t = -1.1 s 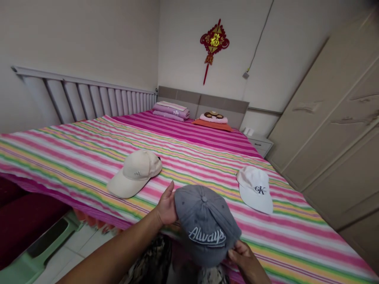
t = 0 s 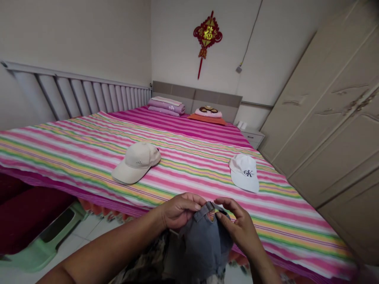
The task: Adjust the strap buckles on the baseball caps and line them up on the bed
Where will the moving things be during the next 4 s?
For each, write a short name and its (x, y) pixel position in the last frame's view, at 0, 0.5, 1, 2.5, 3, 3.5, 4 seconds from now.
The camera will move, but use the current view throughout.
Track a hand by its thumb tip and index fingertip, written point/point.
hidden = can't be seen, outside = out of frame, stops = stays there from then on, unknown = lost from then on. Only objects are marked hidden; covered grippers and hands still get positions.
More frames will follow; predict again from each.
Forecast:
gray baseball cap with Always lettering: (204, 243) (194, 253) (190, 249) (191, 247) (191, 247) (176, 230) (128, 215)
left hand: (200, 210)/(210, 209) (203, 215)/(204, 217) (202, 213)/(205, 219) (201, 213)/(203, 216) (197, 210)/(197, 212) (165, 186)/(163, 189) (122, 168)/(126, 166)
right hand: (218, 211)/(217, 202) (210, 222)/(200, 210) (215, 208)/(210, 214) (209, 209)/(213, 206) (202, 210)/(205, 218) (215, 190)/(211, 196) (144, 192)/(149, 193)

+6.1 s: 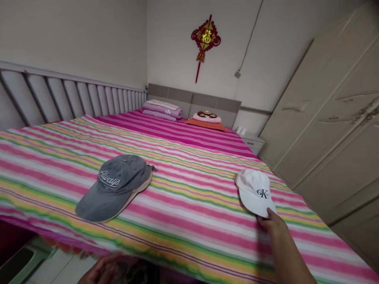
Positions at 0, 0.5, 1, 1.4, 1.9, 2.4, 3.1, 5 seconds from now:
white CK baseball cap: (256, 192) (222, 219) outside hidden hidden hidden outside (122, 180)
right hand: (266, 200)/(261, 199) (239, 252)/(232, 236) outside/(232, 280) outside outside outside (207, 278)/(206, 262) (147, 172)/(146, 173)

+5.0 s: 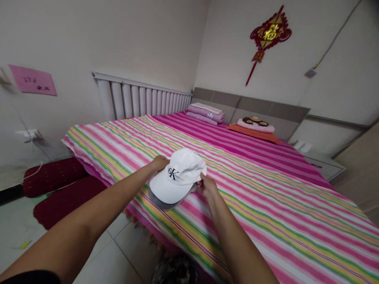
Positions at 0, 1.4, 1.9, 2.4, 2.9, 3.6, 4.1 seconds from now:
white CK baseball cap: (179, 175) (188, 182) (188, 185) (193, 190) stops
left hand: (171, 163)/(168, 164) (186, 167)/(190, 177) (182, 172)/(184, 177) (184, 176)/(186, 183) (183, 191)/(183, 191) (176, 219)/(172, 205) (211, 234)/(213, 271)
right hand: (200, 173)/(197, 174) (205, 180)/(202, 184) unknown

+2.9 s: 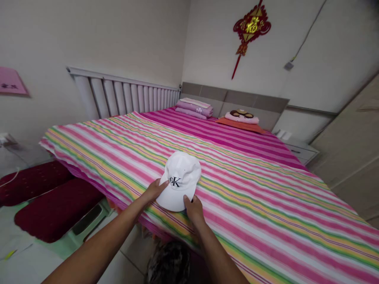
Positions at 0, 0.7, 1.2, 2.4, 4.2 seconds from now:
white CK baseball cap: (179, 180) (178, 180) (178, 180) (177, 180) (222, 275)
left hand: (170, 182)/(171, 183) (164, 208)/(160, 197) (188, 213)/(192, 244) (170, 204)/(168, 211) (199, 281)/(210, 277)
right hand: (185, 195)/(184, 194) (183, 229)/(179, 215) outside (202, 283)/outside (274, 280)/(260, 252)

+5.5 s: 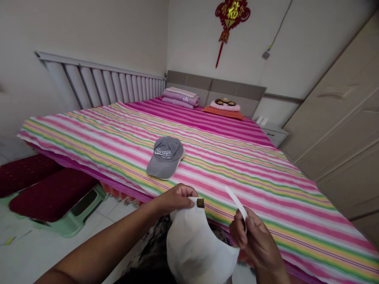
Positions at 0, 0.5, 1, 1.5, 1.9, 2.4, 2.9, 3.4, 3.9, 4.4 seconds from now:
white CK baseball cap: (198, 245) (195, 247) (191, 247) (191, 248) (191, 247) (185, 244) (185, 247) (188, 242) (186, 245) (185, 242)
left hand: (198, 205)/(196, 203) (196, 201)/(197, 203) (193, 200)/(195, 207) (196, 202)/(195, 207) (195, 201)/(195, 207) (200, 206)/(199, 208) (203, 209)/(200, 210) (202, 201)/(202, 200) (202, 212)/(201, 200) (201, 209)/(200, 201)
right hand: (248, 215)/(238, 218) (227, 208)/(224, 216) (218, 213)/(221, 224) (213, 210)/(217, 221) (210, 210)/(213, 221) (211, 211)/(211, 223) (206, 210)/(208, 222) (208, 204)/(212, 214) (206, 200)/(209, 210) (206, 202)/(209, 211)

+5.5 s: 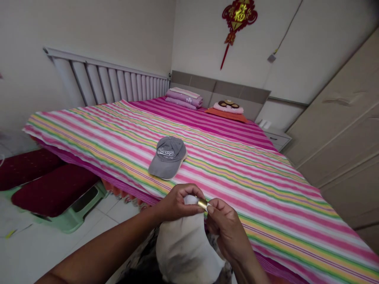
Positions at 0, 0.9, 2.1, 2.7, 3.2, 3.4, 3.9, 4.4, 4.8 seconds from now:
white CK baseball cap: (187, 249) (186, 247) (203, 256) (204, 260) (203, 261) (201, 257) (204, 256) (204, 254) (208, 254)
left hand: (204, 210)/(202, 201) (203, 210)/(202, 200) (217, 216)/(217, 207) (215, 222)/(213, 210) (214, 225)/(213, 212) (212, 222)/(211, 210) (212, 224)/(212, 210) (211, 219)/(210, 207) (207, 199)/(213, 202)
right hand: (207, 202)/(211, 212) (207, 206)/(211, 213) (222, 211)/(224, 217) (217, 215)/(223, 229) (220, 216)/(218, 224) (218, 219)/(219, 231) (217, 215)/(220, 228) (221, 213)/(223, 229) (218, 213)/(222, 225)

